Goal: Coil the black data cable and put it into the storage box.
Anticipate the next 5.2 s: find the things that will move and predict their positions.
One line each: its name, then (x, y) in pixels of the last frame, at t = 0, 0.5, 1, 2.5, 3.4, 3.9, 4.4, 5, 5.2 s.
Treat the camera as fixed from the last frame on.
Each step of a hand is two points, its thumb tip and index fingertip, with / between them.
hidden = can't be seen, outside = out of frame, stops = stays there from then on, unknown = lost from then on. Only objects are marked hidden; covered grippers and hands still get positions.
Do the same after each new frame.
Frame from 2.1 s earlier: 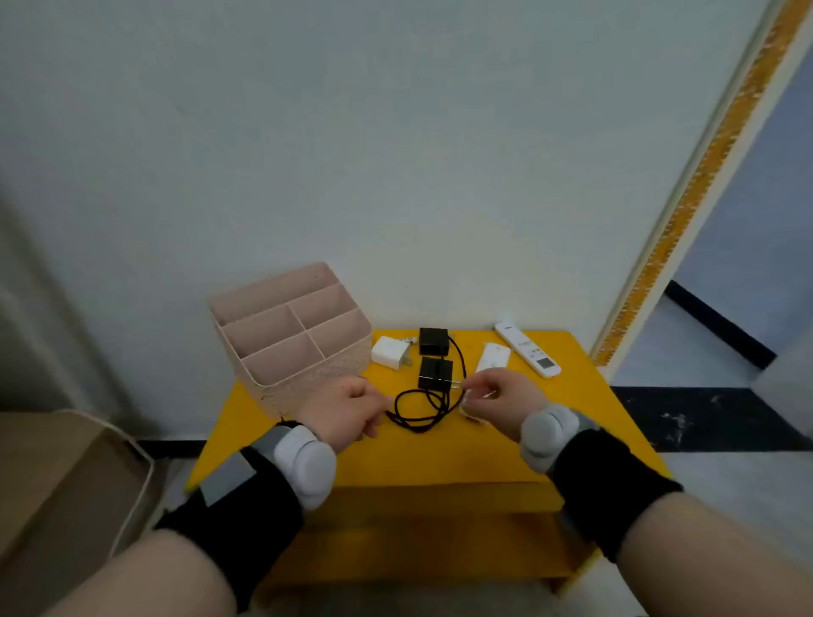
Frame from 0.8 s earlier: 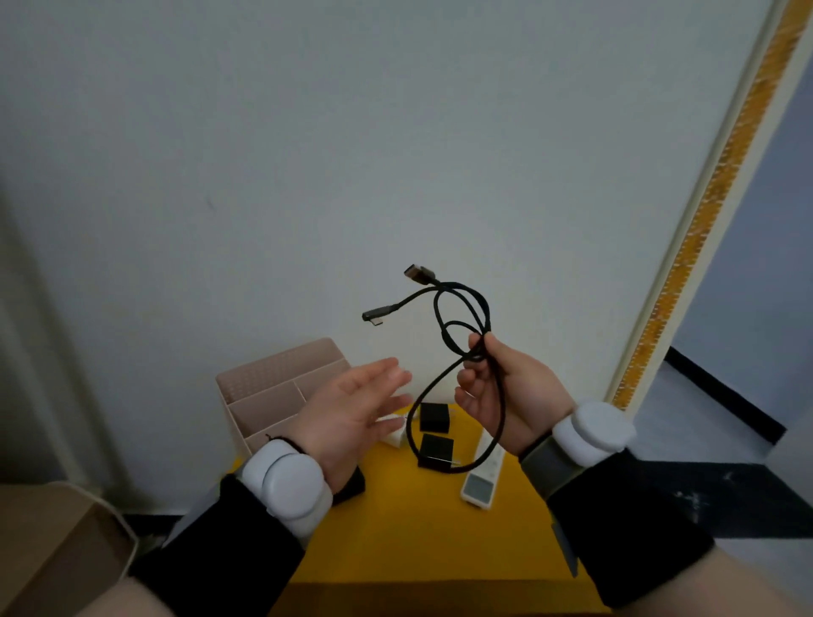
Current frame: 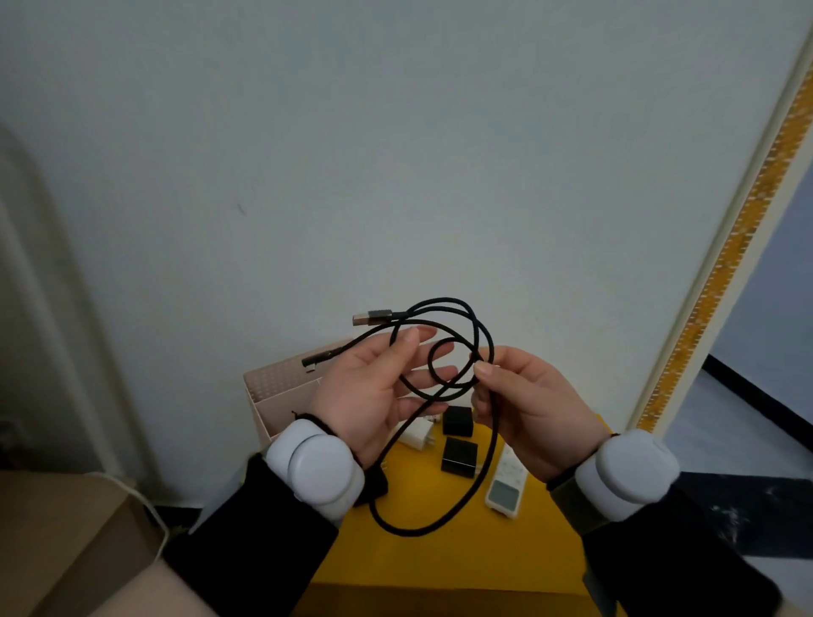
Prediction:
black data cable: (438, 382) (443, 408) (435, 377) (427, 345) (388, 273) (411, 221) (434, 235) (450, 222) (446, 228)
left hand: (415, 329)/(437, 329) (435, 347)/(457, 357) (398, 311)/(431, 321) (418, 272)/(448, 286) (344, 185)/(382, 195) (365, 135)/(411, 143) (389, 142)/(439, 154) (387, 183)/(414, 189) (388, 189)/(408, 193)
right hand: (474, 372)/(463, 365) (444, 354)/(445, 342) (483, 344)/(462, 331) (443, 306)/(431, 288) (529, 299)/(527, 287) (480, 285)/(475, 284) (459, 222)/(442, 223) (497, 194)/(481, 202) (494, 200)/(479, 201)

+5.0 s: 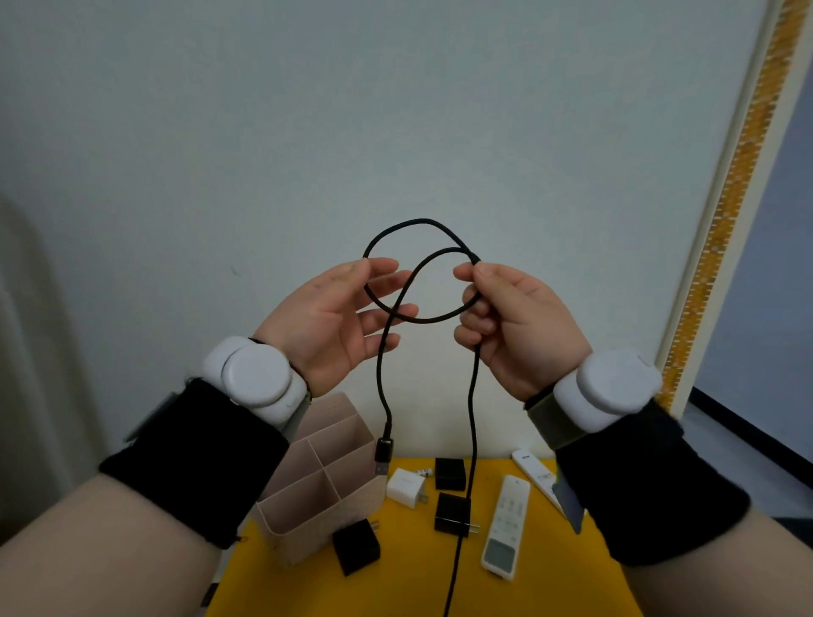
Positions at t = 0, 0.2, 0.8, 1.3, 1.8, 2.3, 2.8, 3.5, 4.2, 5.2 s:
black data cable: (426, 299) (423, 303) (431, 316) (371, 323) (391, 346) (405, 365) (466, 327) (390, 381) (404, 372) (492, 351)
left hand: (370, 260)/(394, 266) (370, 264)/(388, 270) (373, 243)/(378, 269) (332, 240)/(351, 252) (349, 229)/(372, 242) (375, 230)/(405, 242) (452, 403)/(437, 381) (369, 310)/(388, 333) (369, 332)/(392, 337) (436, 391)/(440, 413)
right hand: (469, 268)/(455, 277) (467, 272)/(453, 275) (476, 273)/(471, 278) (510, 320)/(505, 329) (446, 412)/(463, 429) (358, 420)/(395, 342) (453, 294)/(450, 290) (444, 363)/(413, 375) (410, 398)/(396, 404) (460, 337)/(448, 333)

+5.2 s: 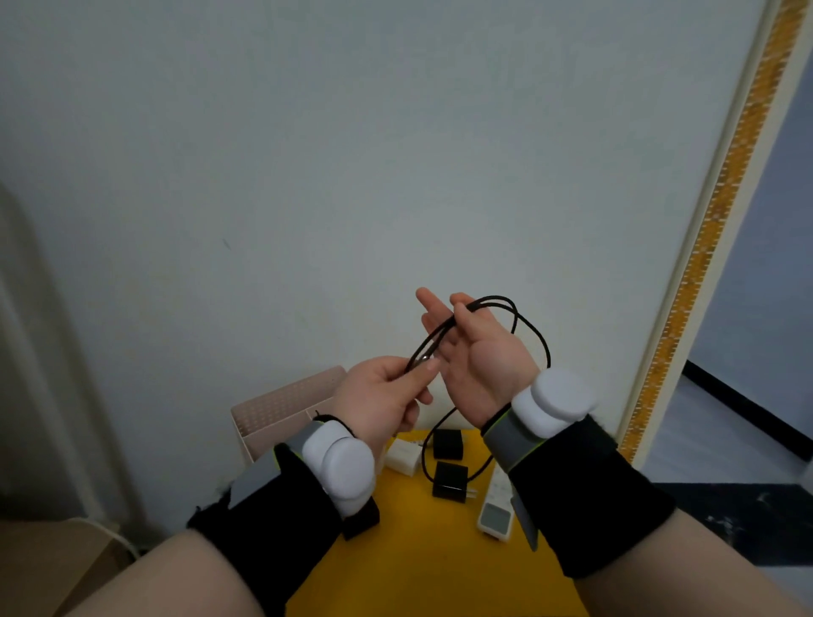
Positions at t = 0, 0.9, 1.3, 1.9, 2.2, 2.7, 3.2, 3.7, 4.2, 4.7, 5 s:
black data cable: (489, 318) (469, 458) (456, 429) (405, 423) (396, 415) (400, 409) (409, 409) (404, 343) (442, 318) (438, 350) (433, 348)
left hand: (432, 358)/(437, 381) (433, 355)/(415, 371) (430, 338)/(395, 334) (373, 302)/(408, 307) (366, 273)/(407, 276) (397, 276)/(422, 288) (395, 268)/(408, 286) (283, 237)/(302, 244) (327, 332)/(360, 350) (403, 293)/(416, 294) (419, 299)/(414, 343)
right hand: (457, 306)/(444, 301) (421, 334)/(427, 376) (454, 314)/(429, 330) (436, 331)/(414, 337) (409, 352)/(387, 359) (400, 351)/(382, 369) (384, 348)/(378, 371) (417, 348)/(397, 358) (451, 310)/(431, 303) (426, 321)/(408, 323) (417, 314)/(413, 312)

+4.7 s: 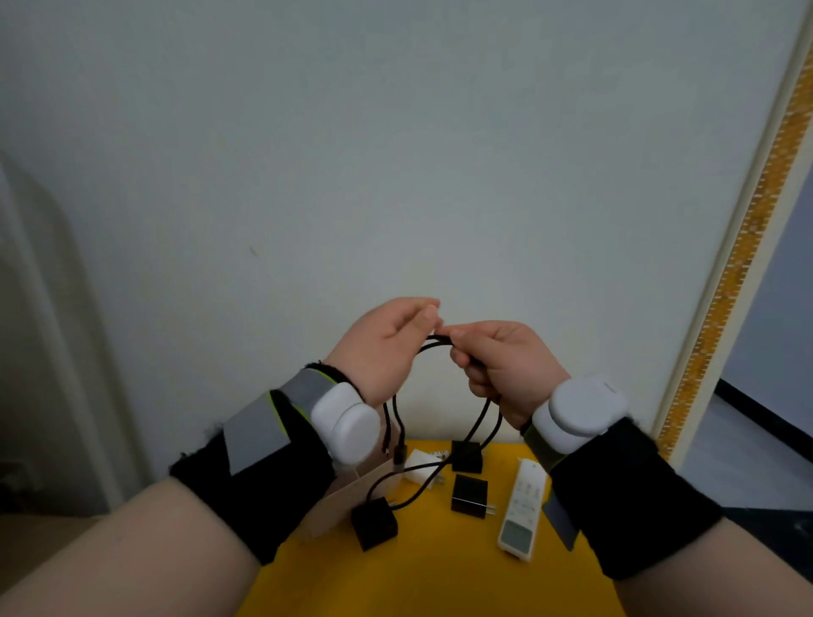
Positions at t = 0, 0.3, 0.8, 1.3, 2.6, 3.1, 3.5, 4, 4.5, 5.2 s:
black data cable: (464, 363) (459, 361) (433, 313) (424, 301) (465, 281) (453, 328) (455, 349) (404, 347) (361, 338) (387, 358)
left hand: (429, 304)/(442, 305) (445, 311)/(439, 355) (384, 275)/(372, 314) (356, 265)/(349, 300) (413, 331)/(408, 363) (476, 356)/(471, 364) (493, 407)/(502, 404) (427, 323)/(447, 338) (368, 312)/(394, 312) (365, 324)/(382, 325)
right hand: (452, 332)/(433, 335) (443, 326)/(438, 323) (467, 321)/(480, 358) (477, 318)/(494, 358) (462, 288)/(466, 275) (464, 265)/(477, 288) (464, 266)/(481, 281) (454, 298)/(439, 302) (434, 368)/(414, 379) (479, 356)/(470, 379)

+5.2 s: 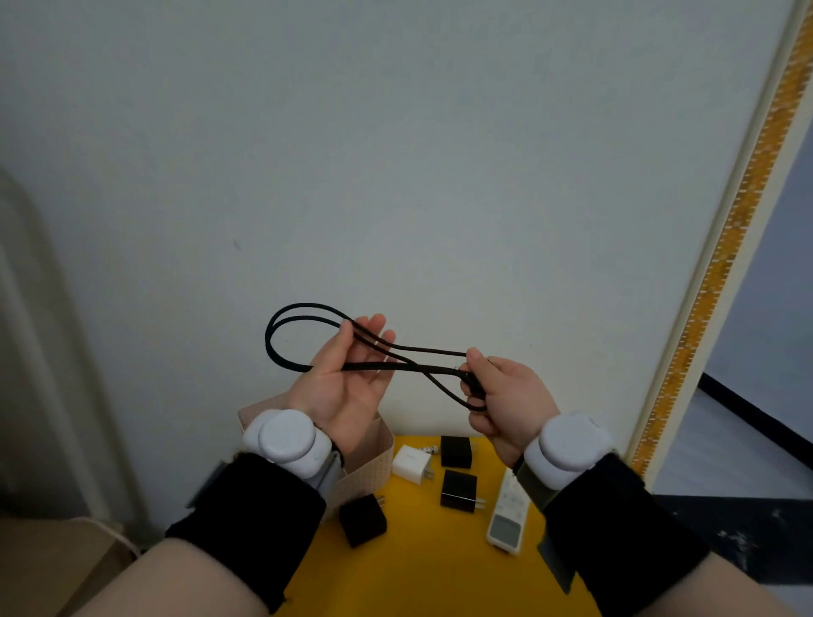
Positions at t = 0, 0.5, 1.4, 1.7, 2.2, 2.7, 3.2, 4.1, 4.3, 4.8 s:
black data cable: (375, 354) (412, 358) (399, 359) (405, 364) (418, 362) (461, 360) (484, 373) (447, 414) (438, 416) (408, 417)
left hand: (351, 319)/(369, 319) (327, 345)/(322, 361) (330, 304)/(334, 306) (348, 288)/(351, 297) (398, 291)/(385, 309) (403, 336)/(406, 347) (446, 377)/(466, 395) (487, 450)/(490, 437) (481, 459)/(489, 455) (446, 435)/(451, 459)
right hand: (468, 351)/(459, 374) (502, 348)/(493, 370) (481, 361)/(477, 381) (467, 397)/(464, 420) (403, 403)/(409, 406) (491, 331)/(476, 357) (533, 328)/(507, 342) (447, 332)/(444, 371) (431, 341)/(427, 376) (400, 357)/(401, 373)

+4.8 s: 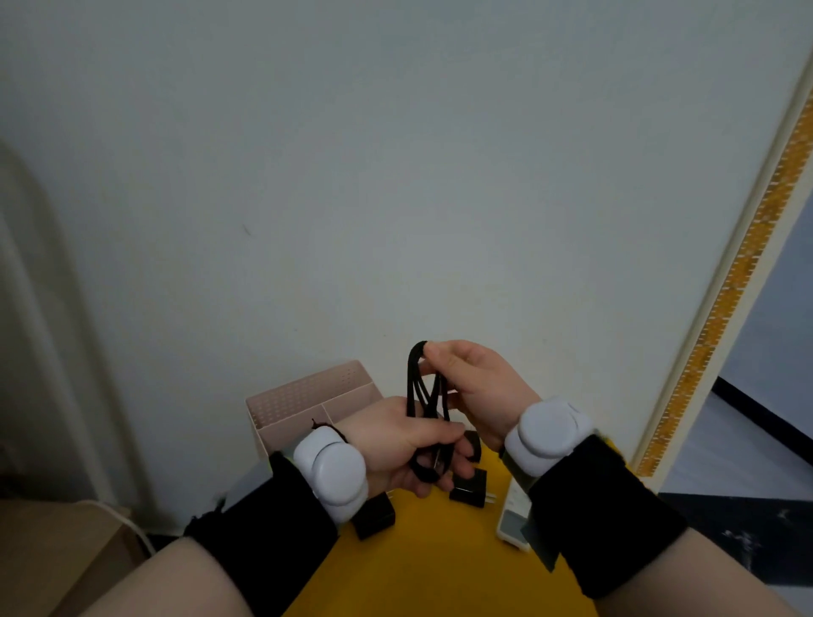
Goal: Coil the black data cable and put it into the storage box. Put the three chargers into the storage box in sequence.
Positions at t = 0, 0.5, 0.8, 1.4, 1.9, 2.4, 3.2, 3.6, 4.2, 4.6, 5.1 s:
black data cable: (428, 410) (388, 411) (374, 387) (381, 403) (376, 427) (386, 432) stops
black charger: (469, 489) (469, 489) (469, 489) (469, 489) (469, 489) (469, 489) (469, 489) (466, 482) (464, 491) (464, 498) (452, 502)
left hand: (465, 429)/(469, 454) (421, 434)/(423, 441) (396, 410)/(400, 408) (382, 400)/(388, 399) (376, 414)/(373, 402) (394, 396)/(392, 410) (459, 481)/(461, 481) (456, 485)/(451, 475) (472, 497)/(465, 466) (466, 496)/(464, 482) (456, 498)/(457, 491)
right hand: (418, 347)/(418, 364) (368, 400)/(380, 394) (365, 377)/(381, 375) (377, 397)/(387, 394) (370, 429)/(384, 428) (418, 408)/(417, 407) (472, 499)/(477, 455) (467, 495)/(470, 458) (452, 446)/(468, 484) (479, 446)/(476, 491) (479, 470)/(475, 496)

